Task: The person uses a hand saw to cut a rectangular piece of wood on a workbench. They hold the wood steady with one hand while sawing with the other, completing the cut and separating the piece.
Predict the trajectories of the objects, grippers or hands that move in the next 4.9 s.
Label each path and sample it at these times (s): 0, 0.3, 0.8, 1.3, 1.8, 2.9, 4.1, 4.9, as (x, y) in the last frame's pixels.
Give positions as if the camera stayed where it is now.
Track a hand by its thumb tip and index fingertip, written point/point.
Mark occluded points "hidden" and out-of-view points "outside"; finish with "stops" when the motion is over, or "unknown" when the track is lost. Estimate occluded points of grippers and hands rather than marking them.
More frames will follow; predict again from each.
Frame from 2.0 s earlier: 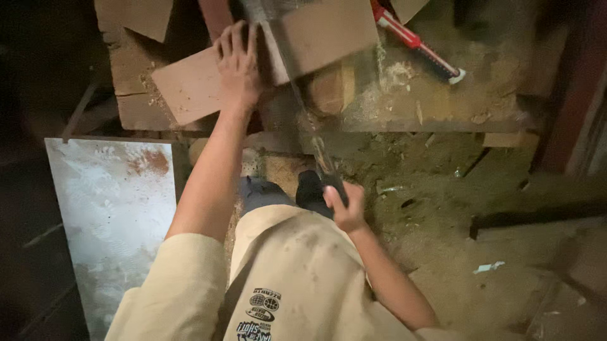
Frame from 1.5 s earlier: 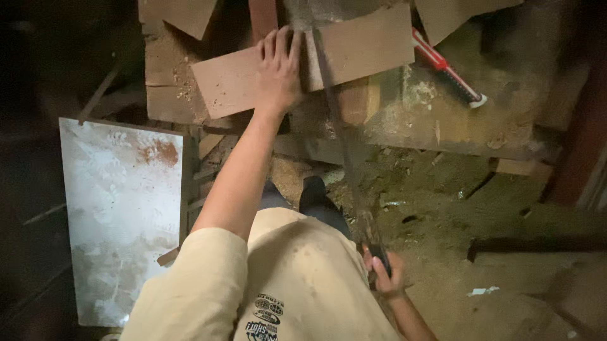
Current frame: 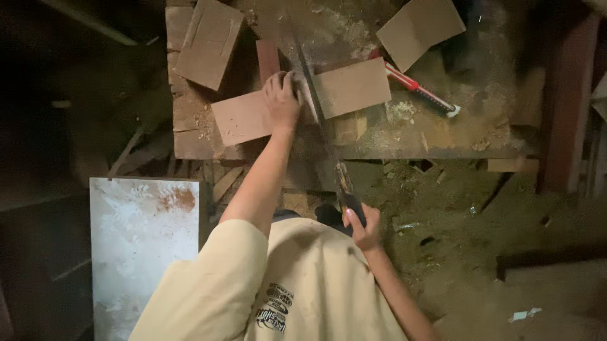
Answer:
hand saw with black handle: (323, 128) (316, 121) (312, 117) (330, 173) (309, 115) (329, 180) (310, 132) (325, 162)
left hand: (296, 86)/(291, 68) (298, 89)/(290, 73) (282, 88)/(282, 77) (275, 89)/(274, 77) (272, 85)/(271, 75) stops
right hand: (350, 206)/(348, 216) (343, 205)/(340, 215) (336, 208)/(337, 207) (359, 261)/(363, 256) (327, 189)/(329, 188) (357, 278)/(358, 269) (326, 205)/(326, 209) (350, 261)/(347, 259)

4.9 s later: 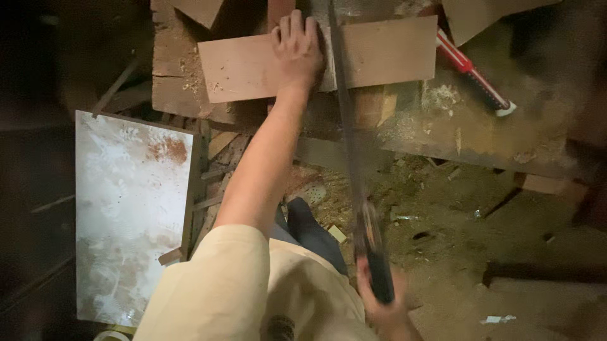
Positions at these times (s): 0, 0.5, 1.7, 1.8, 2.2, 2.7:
hand saw with black handle: (352, 147) (349, 113) (353, 125) (348, 87) (346, 154) (343, 123)
right hand: (359, 266)/(357, 262) (349, 201)/(347, 197) (356, 241)/(361, 232) (347, 184)/(346, 181) (349, 277)/(350, 273) (339, 223)/(338, 222)

